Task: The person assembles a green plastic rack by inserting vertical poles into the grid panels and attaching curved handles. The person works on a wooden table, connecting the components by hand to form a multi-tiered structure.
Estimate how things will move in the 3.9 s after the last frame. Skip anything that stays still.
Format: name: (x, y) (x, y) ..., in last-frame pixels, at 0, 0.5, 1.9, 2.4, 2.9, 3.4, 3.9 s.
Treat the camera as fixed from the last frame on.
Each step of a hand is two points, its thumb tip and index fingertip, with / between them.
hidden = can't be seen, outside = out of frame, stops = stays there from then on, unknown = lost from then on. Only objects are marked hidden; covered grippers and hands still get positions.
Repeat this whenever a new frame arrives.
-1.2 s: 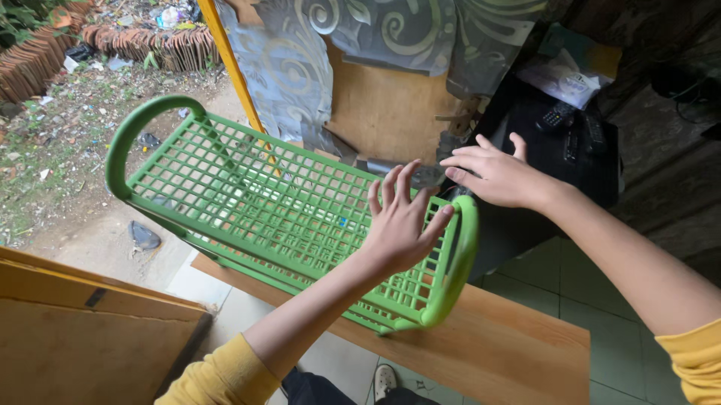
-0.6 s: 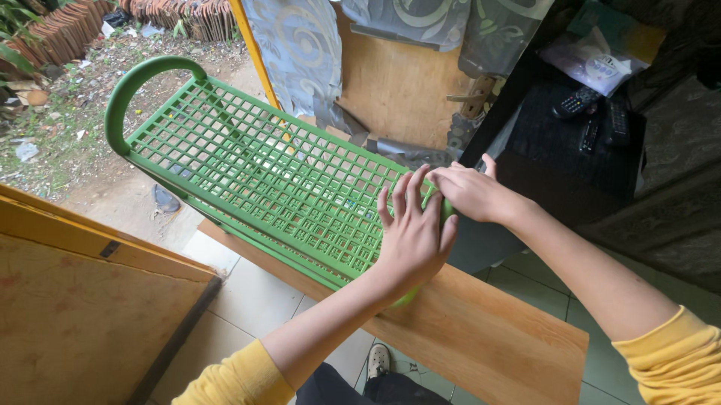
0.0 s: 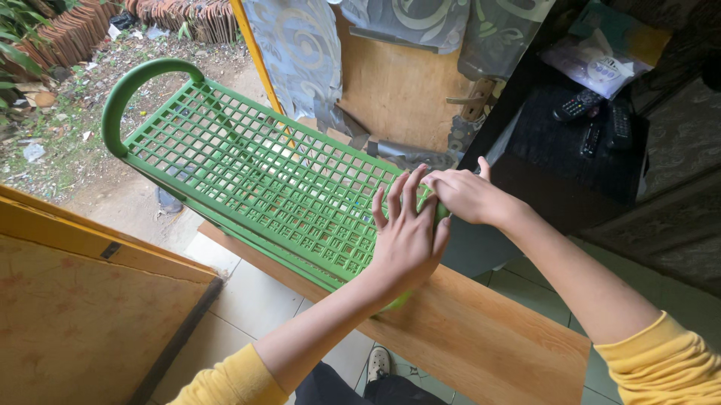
green curved plastic handle: (429, 246) (423, 241) (418, 234) (419, 238) (414, 233) (414, 229) (393, 222)
left hand: (446, 222)/(433, 191) (438, 218)/(426, 188) (421, 210)/(421, 192) (406, 217)/(402, 184) (433, 203)/(423, 175) (434, 200)/(423, 171) (407, 235)/(389, 164)
right hand: (442, 181)/(428, 181) (428, 168)/(420, 164) (442, 187)/(438, 179) (441, 191)/(434, 182) (439, 193)/(430, 176) (444, 193)/(429, 159) (420, 216)/(423, 139)

